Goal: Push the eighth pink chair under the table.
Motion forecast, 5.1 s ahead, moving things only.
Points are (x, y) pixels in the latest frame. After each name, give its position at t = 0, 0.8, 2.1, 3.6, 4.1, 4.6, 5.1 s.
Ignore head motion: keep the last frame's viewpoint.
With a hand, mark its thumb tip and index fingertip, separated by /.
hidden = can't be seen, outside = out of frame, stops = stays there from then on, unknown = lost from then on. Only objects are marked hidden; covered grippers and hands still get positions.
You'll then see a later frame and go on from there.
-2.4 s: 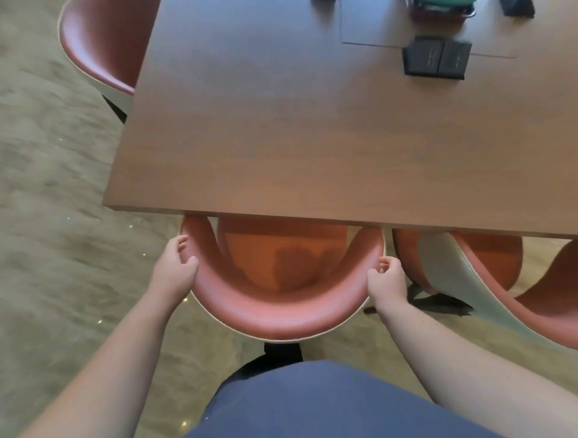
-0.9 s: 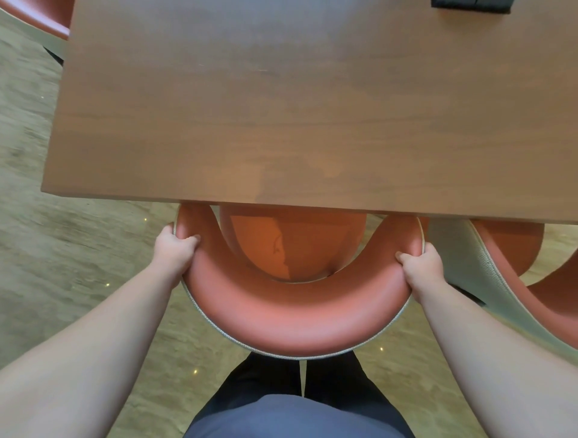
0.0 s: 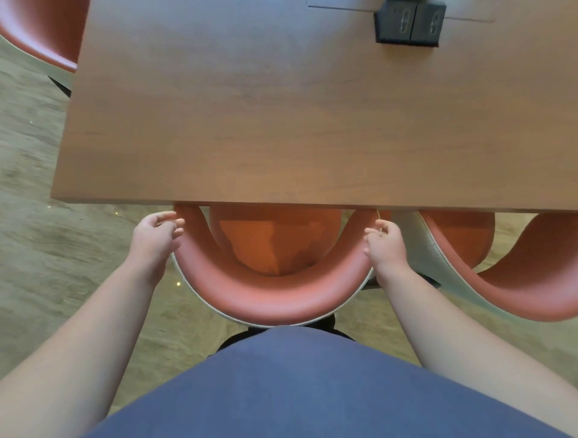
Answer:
pink chair with curved back: (483, 269) (483, 269) (460, 280) (459, 279) (457, 278) (464, 274) (467, 264)
left hand: (173, 227)/(177, 216) (373, 261)/(383, 246) (459, 235)/(425, 239) (419, 241)/(411, 240) (421, 234)/(407, 237) (433, 246)/(407, 233) (535, 261)/(542, 250)
right hand: (372, 237)/(373, 223) (494, 266)/(484, 249) outside (563, 243)/(568, 244) (560, 239)/(567, 243) outside outside

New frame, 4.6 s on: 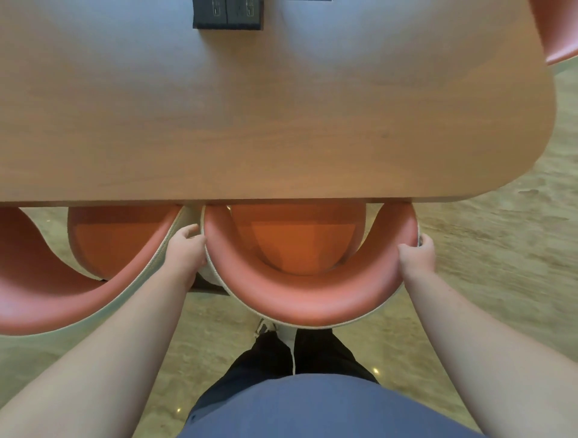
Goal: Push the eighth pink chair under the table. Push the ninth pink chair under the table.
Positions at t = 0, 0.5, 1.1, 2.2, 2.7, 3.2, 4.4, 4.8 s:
pink chair with curved back: (309, 273) (541, 82) stops
pink chair with curved back: (557, 29) (557, 29) (557, 29) (557, 29) (557, 29) (557, 29) (557, 29) (545, 15)
left hand: (206, 240)/(196, 228) (188, 251)/(207, 238) outside outside outside outside outside (555, 50)/(558, 78)
right hand: (401, 248)/(413, 236) (412, 303)/(407, 282) outside outside outside outside outside outside

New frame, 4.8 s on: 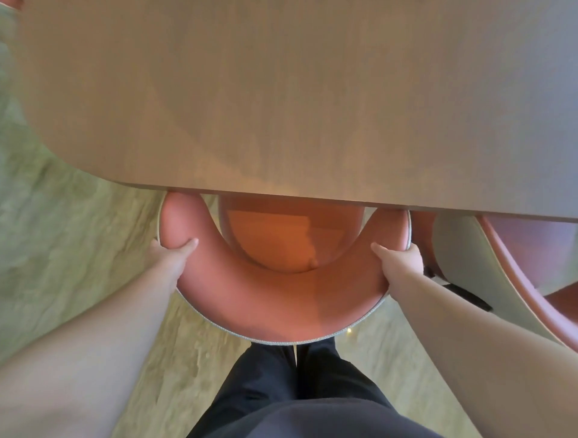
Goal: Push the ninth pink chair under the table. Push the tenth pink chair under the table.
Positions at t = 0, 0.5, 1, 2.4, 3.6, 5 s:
pink chair with curved back: (284, 275) (287, 279) (301, 278) (314, 269) stops
pink chair with curved back: (515, 275) (515, 275) (515, 275) (515, 275) (515, 275) outside
left hand: (198, 239)/(167, 242) (192, 241)/(175, 240) (207, 240)/(190, 240) (187, 421)/(200, 413) outside (494, 271)/(451, 260)
right hand: (373, 241)/(392, 245) (384, 252)/(391, 248) (402, 250)/(411, 249) (467, 403)/(453, 381) outside outside

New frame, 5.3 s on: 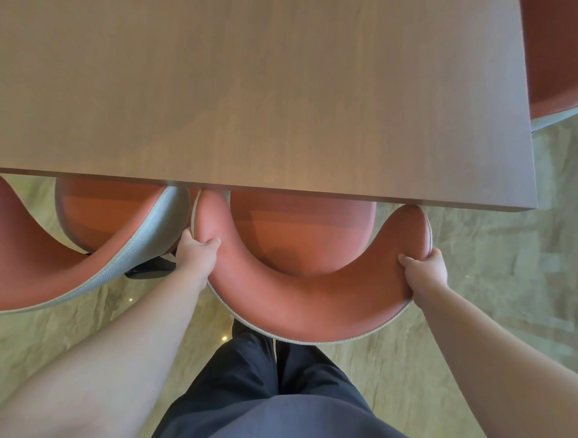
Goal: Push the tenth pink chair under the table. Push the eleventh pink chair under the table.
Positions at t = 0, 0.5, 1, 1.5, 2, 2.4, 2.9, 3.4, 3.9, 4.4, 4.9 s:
pink chair with curved back: (309, 276) (305, 273) (304, 274) (307, 271) (308, 272) (427, 223) stops
left hand: (216, 238)/(193, 231) (213, 232)/(191, 224) (213, 236)/(195, 228) (216, 231)/(196, 224) (223, 227)/(197, 226) (206, 250)/(211, 227) (207, 364)/(236, 369) outside outside outside outside
right hand: (401, 254)/(414, 253) (400, 254)/(411, 254) (402, 253)/(414, 254) (403, 247)/(418, 247) (399, 244)/(423, 247) (404, 260)/(408, 234) outside/(501, 417) outside outside outside outside

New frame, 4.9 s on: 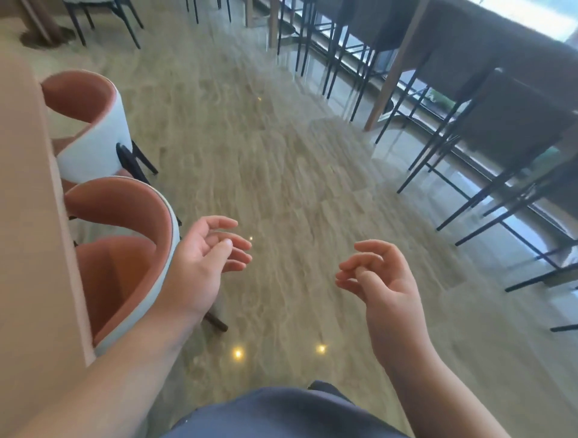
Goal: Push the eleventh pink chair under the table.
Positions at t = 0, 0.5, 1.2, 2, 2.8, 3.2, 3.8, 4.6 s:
pink chair with curved back: (119, 257) (119, 257) (119, 257) (119, 257) (143, 239) (147, 240) (148, 233) (149, 245)
left hand: (225, 244)/(236, 227) (221, 138)/(223, 128) (86, 200)/(77, 187) (117, 249)/(105, 255) (114, 306)/(122, 325) (120, 309)/(121, 327) (118, 297)/(116, 308) (66, 229)/(57, 240)
right hand: (361, 274)/(354, 251) (309, 122)/(297, 109) (149, 121)/(131, 119) (90, 163)/(76, 169) (90, 202)/(90, 193) (94, 195)/(89, 192) (88, 185)/(85, 182) (63, 160)/(48, 161)

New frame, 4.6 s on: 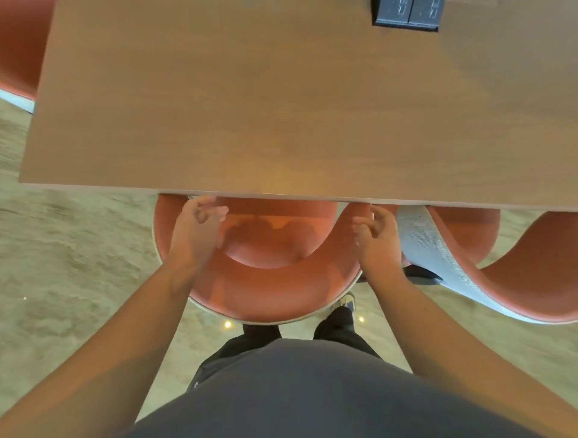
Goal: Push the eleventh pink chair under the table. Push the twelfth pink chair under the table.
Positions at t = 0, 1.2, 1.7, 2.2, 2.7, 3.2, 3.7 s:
pink chair with curved back: (483, 264) (483, 264) (483, 274) (481, 275) (467, 273) (460, 273) (474, 269)
left hand: (220, 212)/(215, 199) (476, 238)/(447, 226) (454, 228)/(427, 225) (434, 236)/(418, 228) (416, 236)/(398, 228) (410, 232)/(394, 226) (421, 241)/(414, 227)
right hand: (364, 227)/(373, 208) outside outside outside (566, 253)/outside (562, 250)/(576, 248) outside

